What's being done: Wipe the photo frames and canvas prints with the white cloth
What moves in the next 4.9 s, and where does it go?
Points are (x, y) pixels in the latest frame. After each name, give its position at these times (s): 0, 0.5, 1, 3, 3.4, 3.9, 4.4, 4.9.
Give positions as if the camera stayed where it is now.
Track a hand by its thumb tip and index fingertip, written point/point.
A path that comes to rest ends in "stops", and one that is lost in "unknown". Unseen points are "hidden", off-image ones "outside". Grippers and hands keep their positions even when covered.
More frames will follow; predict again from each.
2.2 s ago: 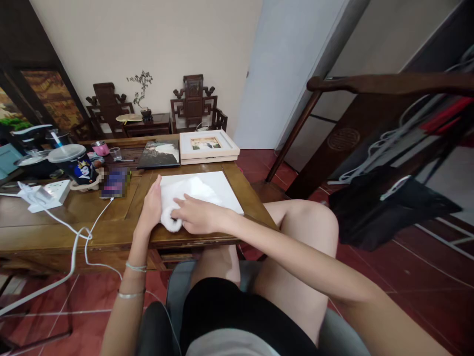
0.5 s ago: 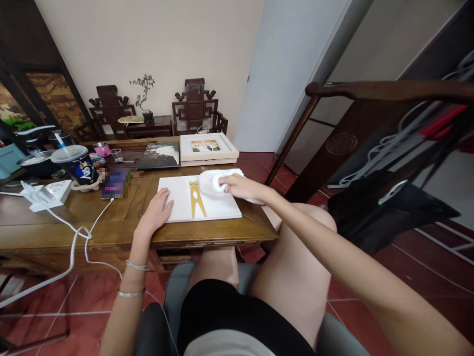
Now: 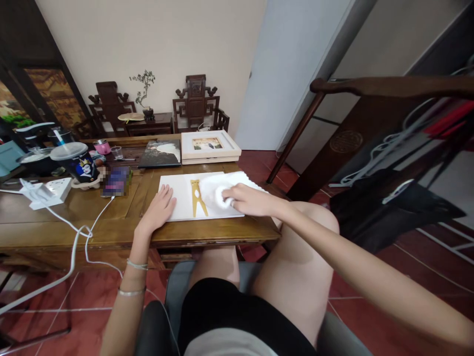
white cloth: (225, 191) (218, 183) (224, 192) (201, 171) (214, 173) (195, 186) (185, 182) (193, 202)
right hand: (236, 203)/(228, 209) (231, 191)/(225, 194) (236, 204)/(227, 209) (198, 173)/(192, 170) (213, 175)/(203, 174) (193, 198)/(186, 199) (185, 191)/(181, 193) (196, 218)/(187, 219)

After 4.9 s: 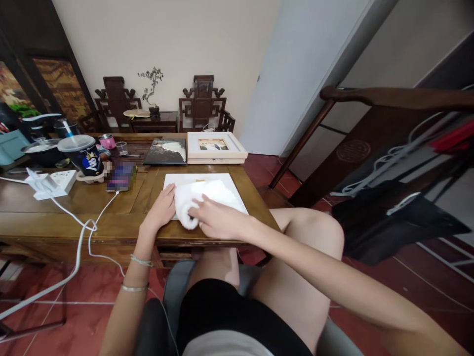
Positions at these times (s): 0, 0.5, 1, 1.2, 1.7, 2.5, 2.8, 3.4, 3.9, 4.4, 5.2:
white cloth: (200, 201) (191, 174) (213, 175) (222, 175) (192, 197) (183, 172) (217, 171) (233, 191) (229, 186) (226, 184) (235, 204)
left hand: (177, 198)/(180, 188) (175, 198)/(178, 187) (175, 198)/(178, 188) (176, 198)/(179, 187) (168, 182)/(171, 174) (181, 197)/(179, 187) (178, 197)/(178, 188) stops
right hand: (203, 217)/(192, 218) (186, 180)/(182, 182) unknown

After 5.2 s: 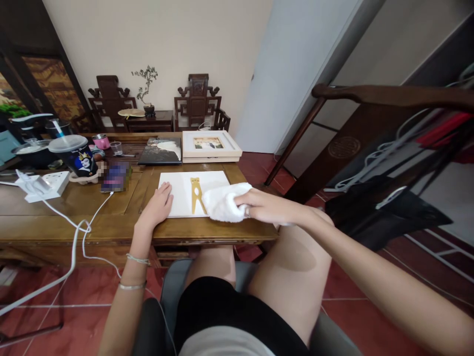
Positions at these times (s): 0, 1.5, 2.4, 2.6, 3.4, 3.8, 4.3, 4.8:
white cloth: (228, 202) hidden (224, 189) (213, 171) (212, 178) (209, 194) (199, 179) (202, 203)

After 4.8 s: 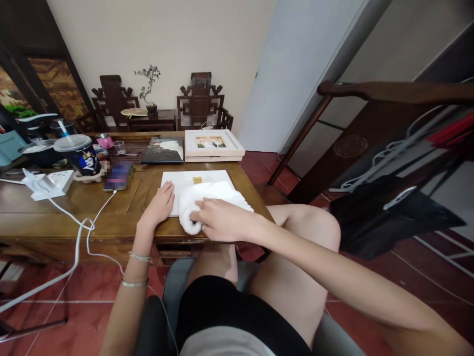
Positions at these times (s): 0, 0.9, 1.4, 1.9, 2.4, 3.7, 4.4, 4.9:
white cloth: (204, 202) (197, 199) (192, 183) (195, 179) (183, 169) (221, 179) (219, 173) (230, 195)
left hand: (174, 195)/(175, 186) (173, 195)/(177, 186) (165, 180)/(169, 174) (173, 193)/(176, 187) stops
right hand: (205, 220)/(196, 222) (201, 218)/(192, 221) (178, 200)/(174, 198) (195, 188)/(190, 190) (184, 169)/(178, 171) (230, 187)/(228, 187) (229, 177)/(226, 175) (248, 207)/(250, 206)

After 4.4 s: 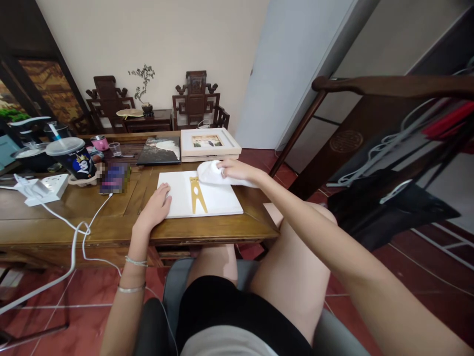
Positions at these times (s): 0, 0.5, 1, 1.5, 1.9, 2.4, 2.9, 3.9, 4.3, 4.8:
white cloth: (215, 173) (226, 195) (215, 174) (224, 191) (217, 183) (206, 186) (195, 181) (188, 174) (184, 202) (186, 172)
left hand: (170, 197)/(173, 188) (170, 197)/(172, 189) (170, 197)/(173, 189) (170, 197)/(173, 189) (170, 197)/(173, 189) (171, 197)/(173, 188) (169, 196)/(172, 188) (168, 194)/(173, 186) (159, 181)/(164, 177) (170, 194)/(174, 190)
right hand: (225, 177)/(222, 175) (245, 207)/(246, 206) (225, 178)/(222, 176) (242, 203)/(242, 202) (229, 189)/(229, 187) (210, 203)/(201, 207) (200, 190)/(193, 195) (186, 185)/(182, 187) (192, 221)/(185, 230) (186, 177)/(180, 181)

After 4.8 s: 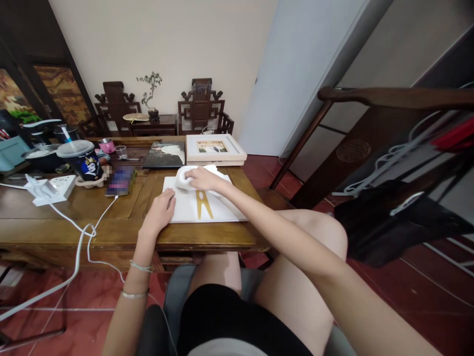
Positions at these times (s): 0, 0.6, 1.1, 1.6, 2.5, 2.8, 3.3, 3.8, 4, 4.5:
white cloth: (193, 177) (217, 175) (234, 200) (224, 176) (221, 175) (233, 200) (219, 179) (214, 204) (213, 206) (205, 177)
right hand: (192, 182)/(186, 185) (223, 179)/(218, 180) (252, 212)/(252, 213) (229, 187)/(223, 190) (226, 184)/(222, 184) (252, 214)/(251, 216) (223, 183)/(220, 181) (223, 225)/(213, 231) (225, 225)/(217, 232) (200, 188)/(194, 189)

